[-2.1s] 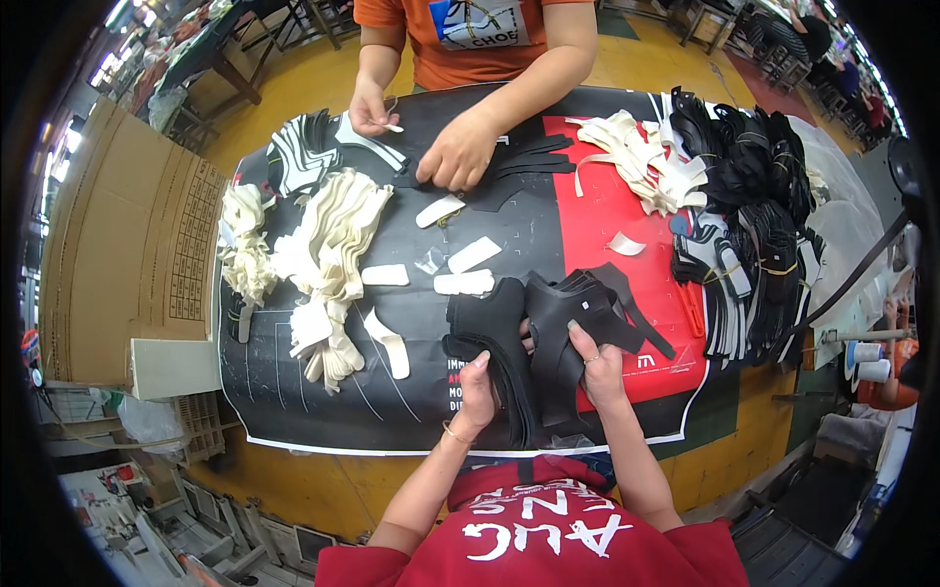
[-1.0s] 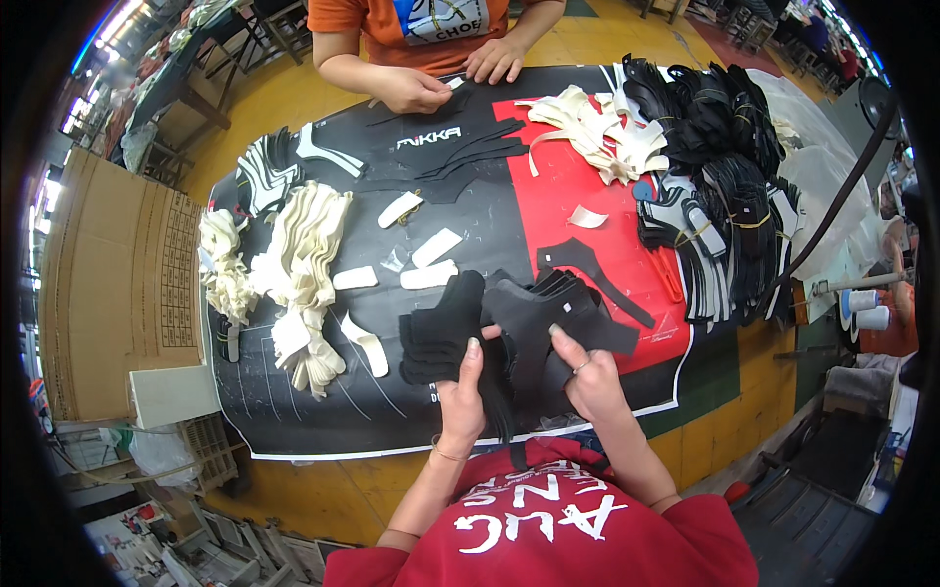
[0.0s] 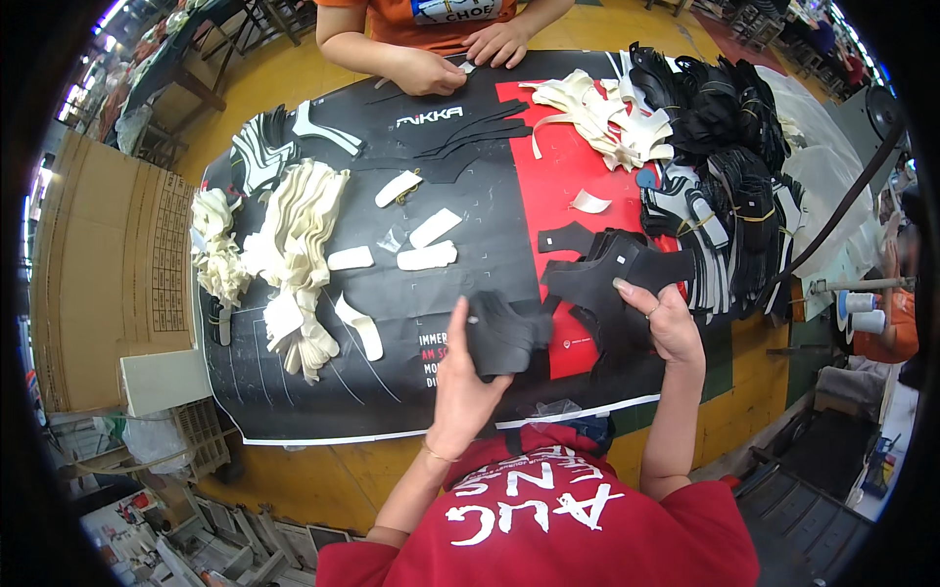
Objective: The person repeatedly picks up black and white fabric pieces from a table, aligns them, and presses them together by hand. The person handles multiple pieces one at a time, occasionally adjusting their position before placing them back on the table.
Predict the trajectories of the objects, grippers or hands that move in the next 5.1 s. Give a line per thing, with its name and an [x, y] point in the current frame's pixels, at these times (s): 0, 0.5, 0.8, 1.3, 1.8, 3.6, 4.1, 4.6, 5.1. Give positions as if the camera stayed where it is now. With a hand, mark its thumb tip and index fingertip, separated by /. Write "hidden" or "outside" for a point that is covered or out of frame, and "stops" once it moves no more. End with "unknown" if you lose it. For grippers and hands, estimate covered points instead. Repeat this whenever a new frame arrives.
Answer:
stack of black Y-shaped fabric pieces: [502, 335] [591, 281] [500, 296] [478, 362] [461, 362] [433, 244] [362, 273] [299, 309] [299, 309]
stack of black fabric pieces with stickers: [609, 286] [640, 244] [627, 225] stops
white rectangular strip: [433, 227] [433, 227] [433, 227] [433, 227] [433, 227] [433, 227] [433, 227] [360, 252] [312, 296]
small bundle of white strips: [427, 257] [427, 257] [427, 257] [427, 257] [427, 257] [427, 257] [403, 243] [371, 278] [350, 291]
left hand: [509, 363]/[459, 293] [589, 302]/[546, 236] [513, 320]/[458, 269] [494, 373]/[435, 306] [512, 376]/[497, 336] [451, 243]/[418, 196] [412, 261]/[393, 238] [379, 296]/[368, 279] [377, 312]/[363, 302]
right hand: [617, 290]/[612, 269] [633, 224]/[649, 223] [569, 300]/[587, 257] [598, 317]/[592, 278] [506, 445]/[515, 325] [518, 265]/[517, 226] [483, 249]/[481, 207] [385, 257]/[380, 237] [413, 199]/[411, 174]

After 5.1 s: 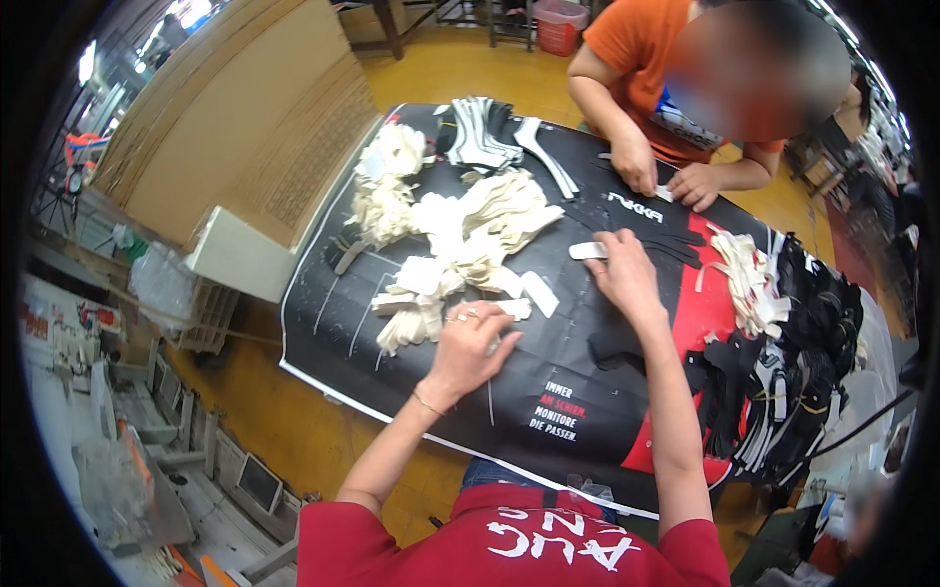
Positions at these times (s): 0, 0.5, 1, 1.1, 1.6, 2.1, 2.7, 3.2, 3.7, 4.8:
stack of cream Y-shaped pieces: hidden hidden hidden hidden [463, 176] [443, 211] [454, 187] [590, 76] [470, 344] [354, 296]
small bundle of white strips: [587, 251] [515, 276] stops
small bundle of white strips: [510, 308] [486, 319] stops
left hand: [514, 337]/[508, 322] [450, 302]/[437, 276] [467, 274]/[443, 235] [469, 279]/[449, 241] [469, 280]/[448, 245] [473, 279]/[435, 234] [475, 238]/[462, 214] [488, 233]/[483, 200] [466, 350]/[486, 313] [345, 274]/[349, 285]
right hand: [589, 263]/[598, 242] [520, 287]/[528, 271] [475, 217]/[465, 202] [472, 213]/[469, 202] [473, 180]/[478, 170] [470, 216]/[461, 203] [478, 198]/[467, 179] [596, 75]/[576, 75] [476, 380]/[489, 330] [617, 441]/[613, 440]

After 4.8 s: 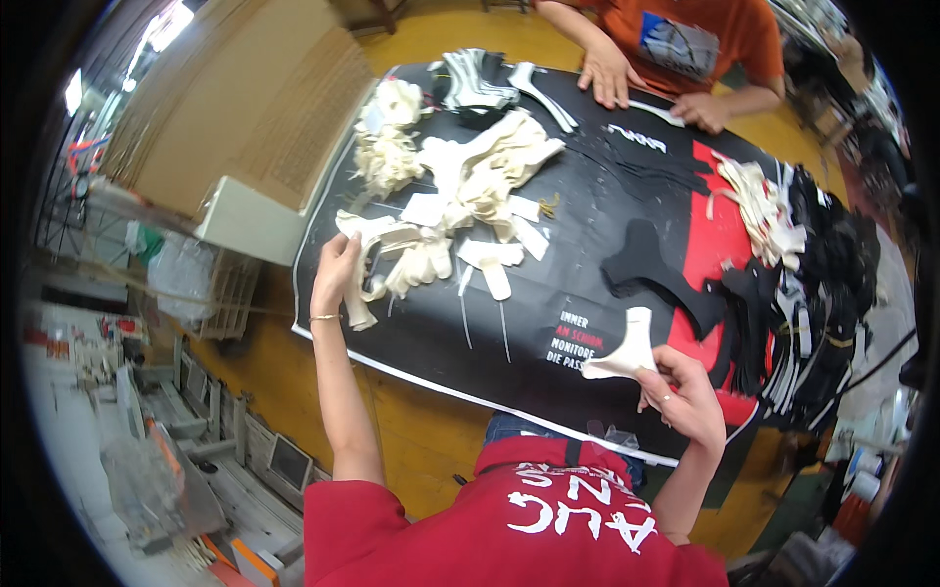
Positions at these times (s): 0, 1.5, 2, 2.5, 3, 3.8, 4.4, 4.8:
cream Y-shaped backing piece: [629, 352] [606, 361] [605, 360] [606, 361] [598, 364] [583, 364] [504, 237] [550, 197]
left hand: [354, 230]/[359, 241] [607, 352]/[611, 356] [606, 356]/[611, 358] [609, 357]/[613, 350] [585, 329]/[590, 341] [578, 317]/[585, 339] [459, 203]/[479, 203] [531, 169]/[517, 155]
right hand: [637, 371]/[633, 373] [621, 365]/[620, 360] [622, 367]/[621, 365] [622, 368]/[621, 364] [625, 384]/[622, 376] [602, 394]/[605, 387] [766, 369]/[762, 369] [751, 369]/[748, 371]

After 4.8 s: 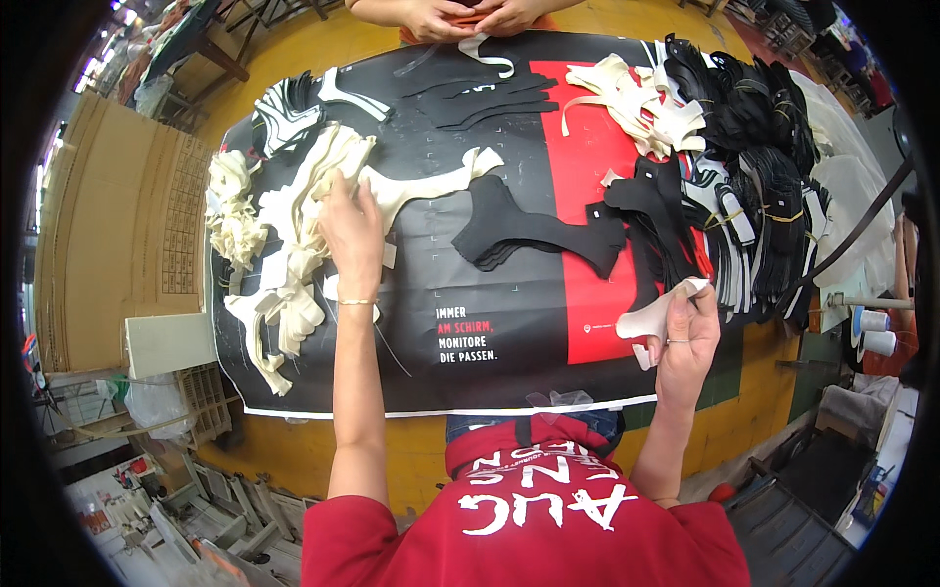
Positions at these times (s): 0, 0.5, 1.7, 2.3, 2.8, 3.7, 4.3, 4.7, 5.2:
stack of black Y-shaped fabric pieces: [532, 229] [561, 238] [524, 246] [495, 213] [491, 215] stops
thin white Y-shaped fabric piece: [658, 316] [627, 301] [642, 306] [631, 305] [618, 302] [608, 323] [525, 340] [433, 311] [428, 307]
left hand: [358, 179]/[341, 171] [537, 255]/[543, 213] [517, 275]/[520, 234] [439, 183]/[437, 160] [442, 192]/[424, 171] [508, 279]/[517, 270] [430, 319]/[437, 323] [276, 243]/[277, 235] [396, 198]/[379, 201]
right hand: [677, 293]/[675, 294] [638, 295]/[641, 276] [647, 296]/[653, 264] [630, 305]/[643, 262] [618, 302]/[631, 262] [617, 335]/[615, 324] [537, 336]/[533, 312] [447, 307]/[441, 268] [459, 295]/[454, 266]

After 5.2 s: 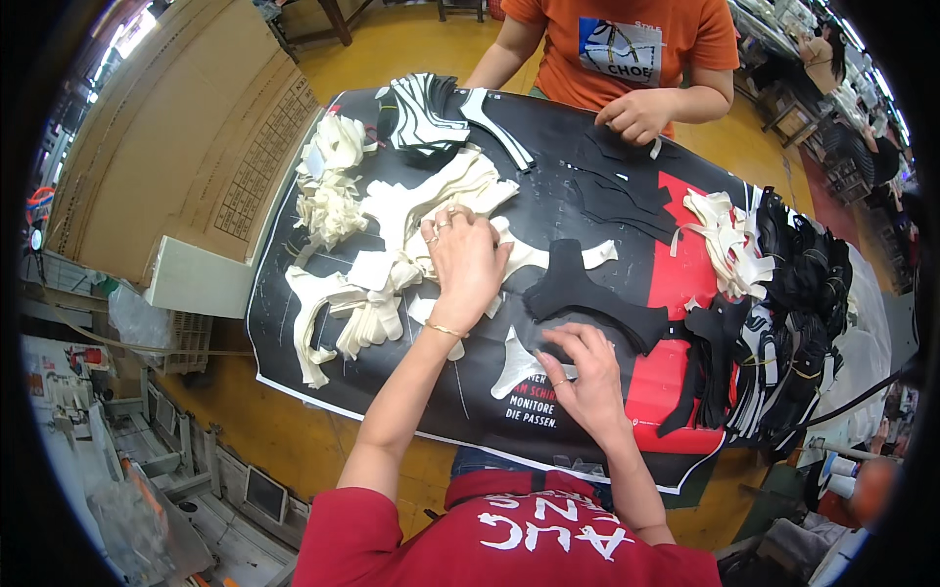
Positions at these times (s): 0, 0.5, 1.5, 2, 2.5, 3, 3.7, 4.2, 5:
cream Y-shaped backing piece: [517, 254] [532, 247] [636, 312] [589, 352] [563, 433] [583, 445] [608, 442] [607, 439] [612, 446]
left hand: [506, 246]/[489, 241] [523, 265]/[514, 261] [406, 214]/[375, 179] [543, 367]/[551, 354] [557, 437]/[563, 423] [560, 426]/[570, 417] [584, 455]/[600, 440] stops
right hand: [543, 360]/[549, 333] [538, 252]/[534, 257] [678, 299]/[659, 312] [641, 368]/[615, 350] [566, 439]/[562, 425] [602, 413]/[592, 416] [605, 460]/[602, 451] [605, 457]/[606, 452] [612, 453]/[613, 454]

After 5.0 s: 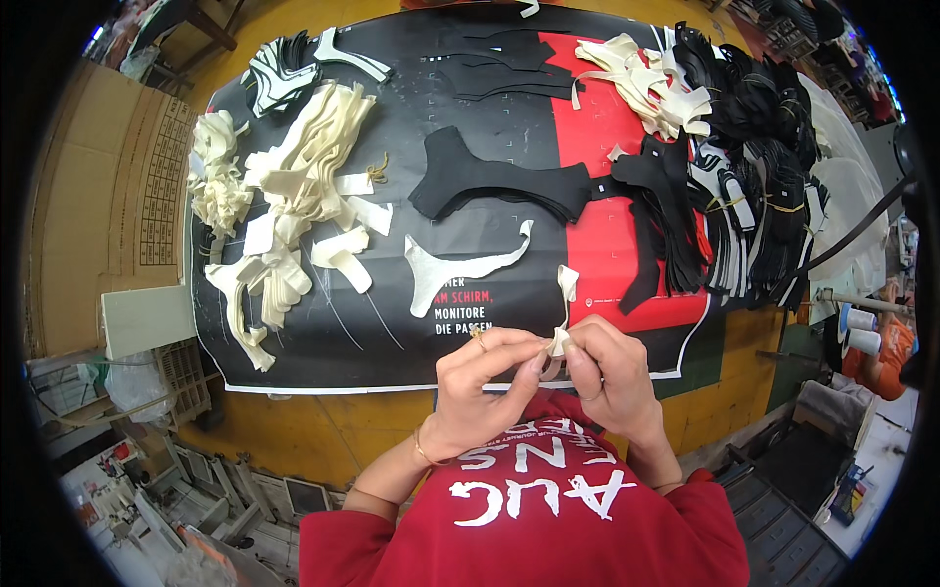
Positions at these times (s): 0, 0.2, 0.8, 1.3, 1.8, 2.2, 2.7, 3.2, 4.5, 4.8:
stack of black Y-shaped fabric pieces: [491, 178] [491, 178] [491, 178] [491, 178] [491, 178] [460, 169] [457, 169] [439, 154] [449, 154] [449, 154]
cream Y-shaped backing piece: [560, 339] [545, 345] [224, 325] [327, 254] stops
thin white Y-shaped fabric piece: [436, 273] [436, 273] [436, 273] [436, 273] [436, 273] [436, 273] [436, 273] [436, 273] [436, 273] [396, 252]
thin white Y-shaped fabric piece: hidden [580, 342] [626, 341] [607, 346] [523, 341] [466, 302] [484, 339] [527, 363] [497, 317] [434, 294]
left hand: [537, 358]/[544, 340] [512, 350]/[518, 336] [185, 363]/[189, 339] [367, 267]/[353, 252] [510, 330]/[508, 324] [453, 298]/[448, 287] [477, 332]/[474, 298] [522, 355]/[523, 321] [491, 307]/[491, 282] [432, 292]/[431, 265]
right hand: [559, 348]/[563, 348] [599, 340]/[589, 347] [671, 301]/[649, 317] [633, 319]/[596, 328] [561, 268]/[575, 246] [531, 203]/[542, 165] [586, 202]/[608, 165] [443, 167]/[460, 139] [576, 206]/[591, 175] [679, 246]/[690, 234]

